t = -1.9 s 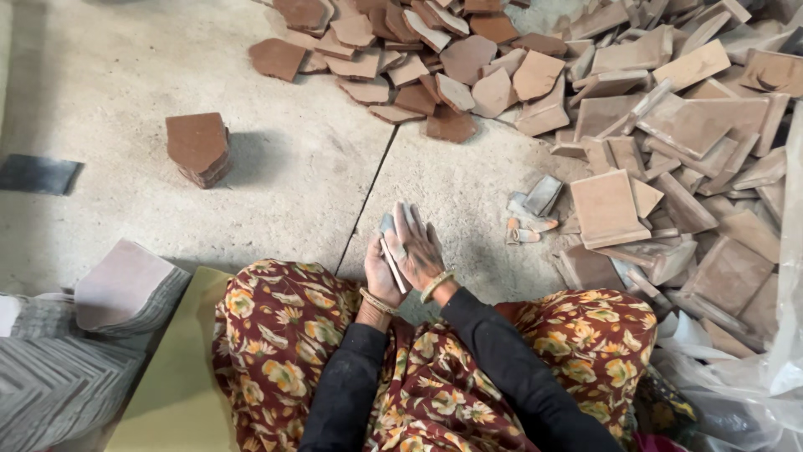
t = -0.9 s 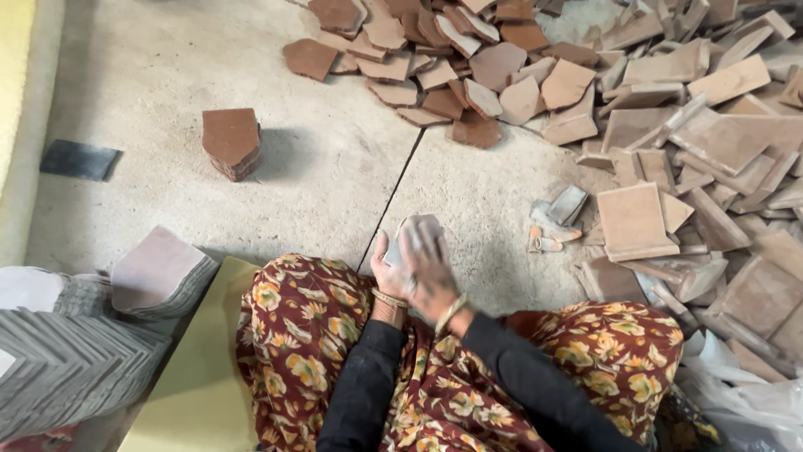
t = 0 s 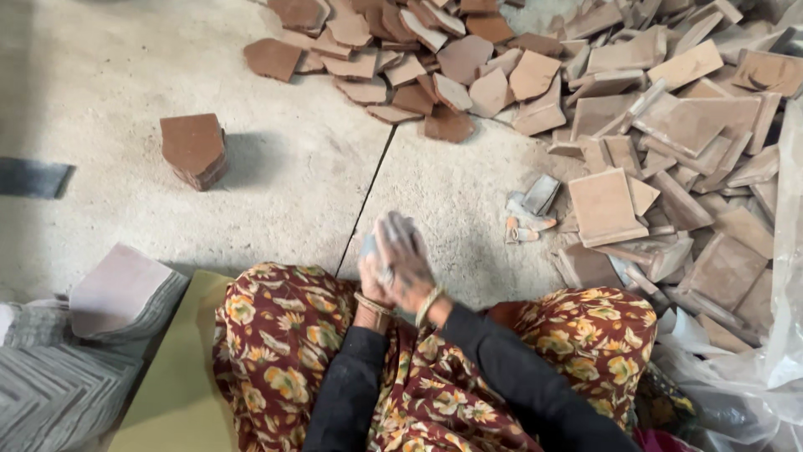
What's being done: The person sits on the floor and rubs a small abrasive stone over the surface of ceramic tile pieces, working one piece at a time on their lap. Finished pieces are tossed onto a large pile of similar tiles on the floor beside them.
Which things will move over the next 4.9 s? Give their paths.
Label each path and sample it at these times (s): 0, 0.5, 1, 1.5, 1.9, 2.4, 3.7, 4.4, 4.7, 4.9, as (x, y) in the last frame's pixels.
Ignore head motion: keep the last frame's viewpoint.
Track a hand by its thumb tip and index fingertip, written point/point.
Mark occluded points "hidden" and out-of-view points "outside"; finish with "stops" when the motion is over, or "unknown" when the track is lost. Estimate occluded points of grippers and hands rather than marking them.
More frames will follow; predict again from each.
dusty mauve pentagonal tile: (395, 249) (390, 239) (401, 241) (399, 246) (392, 248) (375, 241) (380, 239) (382, 257) (389, 264) (377, 256)
small blue-grey abrasive pad: (371, 246) (374, 215) (384, 205) (372, 240) (359, 248) (352, 249) (362, 248) (369, 242) (387, 210) (434, 253)
left hand: (361, 238)/(394, 218) (352, 231)/(380, 209) (365, 235)/(396, 212) (359, 233)/(396, 206) (353, 240)/(380, 208) (331, 246)/(364, 212) (341, 251)/(371, 205) (331, 243)/(368, 206) (349, 242)/(390, 210) (321, 244)/(360, 201)
right hand: (372, 260)/(384, 211) (365, 231)/(387, 189) (362, 240)/(398, 186) (364, 262)/(385, 207) (361, 267)/(360, 225) (345, 260)/(369, 213) (357, 263)/(380, 212) (364, 259)/(386, 206) (390, 225)/(407, 189) (429, 235)/(424, 266)

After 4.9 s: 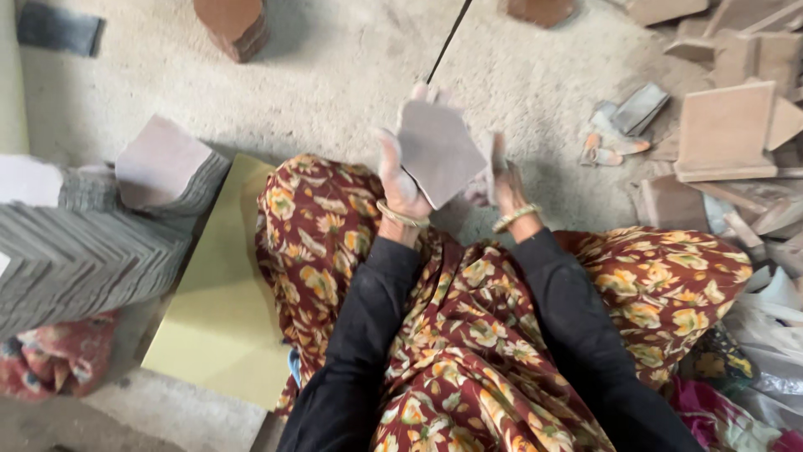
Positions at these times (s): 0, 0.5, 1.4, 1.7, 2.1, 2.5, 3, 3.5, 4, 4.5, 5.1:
dusty mauve pentagonal tile: (439, 151) (420, 148) (418, 126) (234, 143) (130, 169) (152, 158) stops
small blue-grey abrasive pad: (492, 163) (483, 180) (482, 156) (479, 167) (480, 169) (472, 173) (465, 178) (476, 164) (478, 170) stops
left hand: (375, 130)/(422, 86) (347, 133)/(395, 87) (401, 113)/(399, 91) (221, 133)/(231, 114) (149, 175)/(156, 173) (166, 174)/(160, 173) (166, 172)/(106, 190) (126, 170)/(105, 173) (127, 162)/(119, 171) (183, 139)/(100, 136) (204, 149)/(150, 85)
right hand: (492, 140)/(478, 177) (487, 163)/(471, 171) (480, 141)/(465, 148) (482, 141)/(461, 154) (485, 145)/(464, 158) (466, 157)/(451, 156) (460, 162)/(447, 161) (478, 140)/(459, 152) (482, 145)/(463, 156) (481, 148)/(463, 160) (477, 150)/(460, 161)

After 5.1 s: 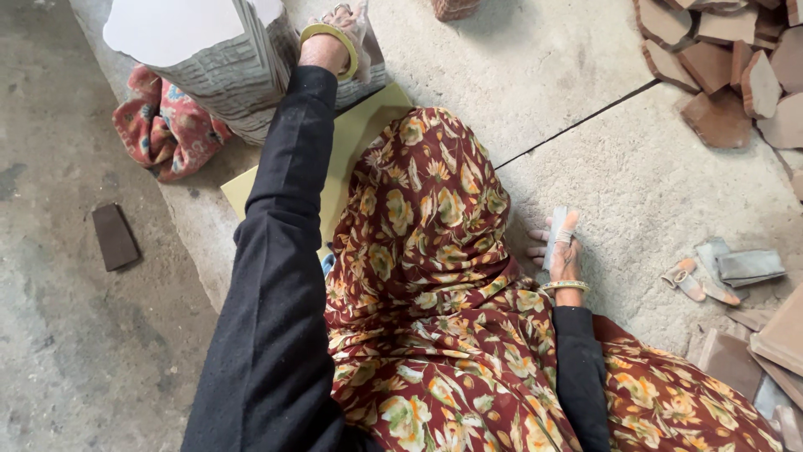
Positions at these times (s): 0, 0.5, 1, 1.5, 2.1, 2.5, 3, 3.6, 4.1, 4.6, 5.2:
small blue-grey abrasive pad: (556, 236) (555, 236) (545, 239) (535, 232) (509, 237) (505, 235) (545, 218) (542, 229) (561, 215) (541, 205) (546, 189)
brown pentagonal tile: (706, 67) (706, 67) (706, 67) (706, 67) (706, 67) (705, 82) (594, 175) stops
left hand: (365, 76)/(363, 6) (368, 79)/(363, 3) (418, 104)/(431, 45) (538, 176)/(553, 154) (680, 73)/(659, 69) (651, 87)/(644, 74) (511, 191)/(506, 181) (533, 205)/(539, 198) (500, 265)/(503, 263) (474, 255)/(480, 254) (485, 246)/(493, 249)
right hand: (574, 218)/(548, 220) (570, 217)/(548, 219) (555, 222)/(534, 222) (537, 231)/(523, 224) (524, 228)/(490, 229) (519, 231)/(495, 222) (559, 216)/(529, 214) (546, 222)/(532, 220) (568, 219)/(557, 217) (544, 222)/(541, 209) (552, 207)/(539, 203)

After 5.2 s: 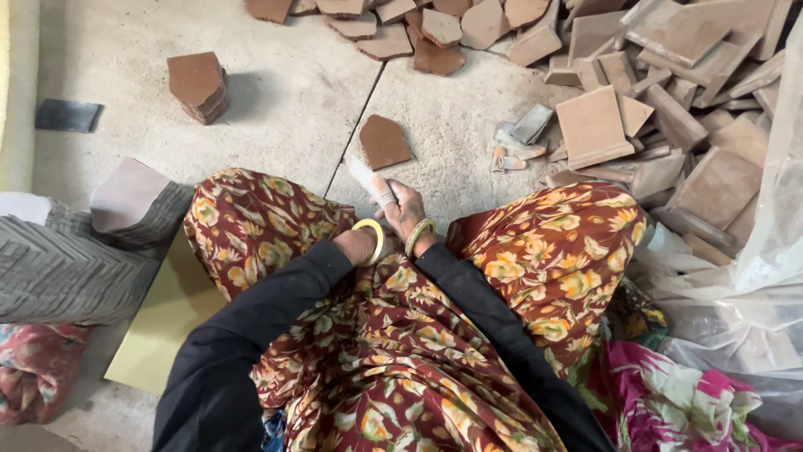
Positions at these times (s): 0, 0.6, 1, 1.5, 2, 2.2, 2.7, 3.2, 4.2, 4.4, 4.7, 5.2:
small blue-grey abrasive pad: (365, 177) (390, 184) (422, 188) (424, 192) (414, 196) (410, 205) (426, 184) (415, 191) (413, 168) (412, 160) (412, 196) (400, 182)
brown pentagonal tile: (384, 142) (384, 142) (384, 142) (388, 150) (401, 171) stops
left hand: (381, 250)/(390, 248) (406, 244)/(406, 243) (401, 235)/(400, 231) (389, 179)/(379, 128) (398, 197)/(404, 162) (380, 205)/(394, 188) (385, 183)/(383, 167) (389, 209)/(376, 165) (395, 200)/(393, 173) (397, 188)/(390, 157) (397, 208)/(380, 169) (381, 197)/(373, 161)
right hand: (377, 186)/(373, 190) (401, 186)/(392, 186) (434, 194)/(424, 193) (435, 189)/(425, 196) (425, 199)/(423, 196) (403, 204)/(399, 201) (425, 184)/(427, 177) (425, 221)/(416, 200) (415, 202)/(406, 175) (406, 185)/(404, 160) (419, 235)/(406, 209) (413, 214)/(398, 189)

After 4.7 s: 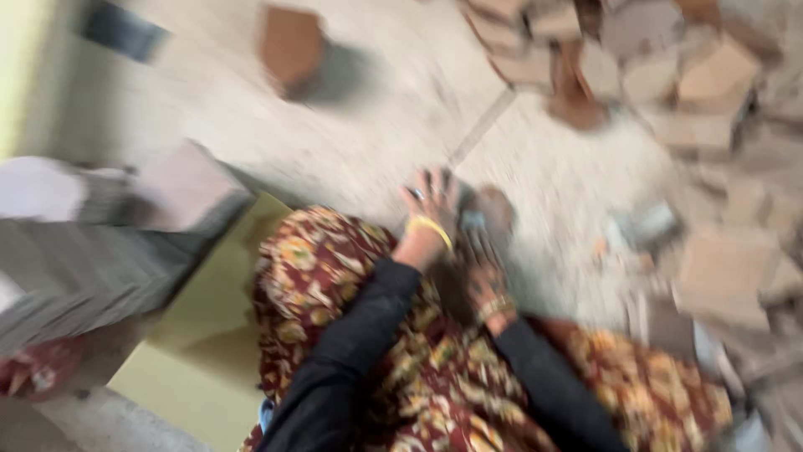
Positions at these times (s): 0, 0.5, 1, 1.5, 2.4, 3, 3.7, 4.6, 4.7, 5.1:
small blue-grey abrasive pad: (472, 229) (468, 214) (485, 233) (469, 228) (482, 202) (471, 209) (488, 196) (467, 203) (482, 181) (476, 180)
left hand: (451, 236)/(448, 185) (439, 217)/(445, 177) (442, 222)/(459, 187) (432, 234)/(449, 181) (431, 213)/(437, 182) (434, 199)/(438, 164) (430, 218)/(438, 173) (435, 182)/(429, 146) (430, 164)/(417, 125) (373, 128)/(362, 108)
right hand: (464, 273)/(460, 241) (468, 254)/(463, 222) (467, 257)/(481, 235) (451, 261)/(463, 232) (466, 227)/(479, 203) (452, 227)/(461, 199) (470, 224)/(483, 198) (461, 232)/(461, 201) (455, 218)/(469, 191) (454, 220)/(466, 194)

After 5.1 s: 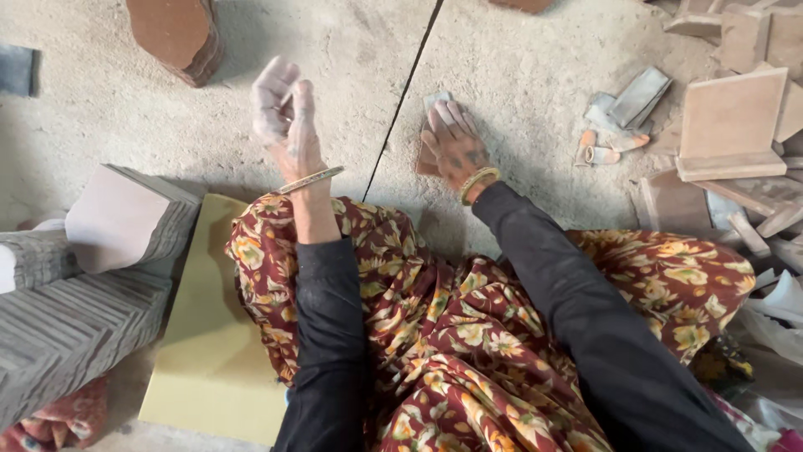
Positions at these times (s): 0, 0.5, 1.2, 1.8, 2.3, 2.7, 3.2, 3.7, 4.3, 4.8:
small blue-grey abrasive pad: (439, 105) (432, 143) (461, 158) (453, 117) (427, 144) (462, 138) (444, 120) (440, 146) (459, 159) (455, 132)
left hand: (300, 85)/(280, 65) (317, 84)/(309, 73) (416, 182)/(410, 165) (417, 171)/(418, 160) (401, 172)/(394, 160) (409, 179)/(408, 173) (384, 158)/(377, 150) (372, 145)/(360, 126) (425, 183)/(416, 164) (403, 128)/(393, 128)
right hand: (429, 157)/(434, 125) (429, 163)/(424, 138) (454, 177)/(460, 145) (442, 168)/(445, 149) (450, 173)/(427, 149) (451, 173)/(442, 148) (429, 142)/(440, 112) (453, 171)/(440, 140) (444, 180)/(457, 152) (443, 173)/(439, 148)

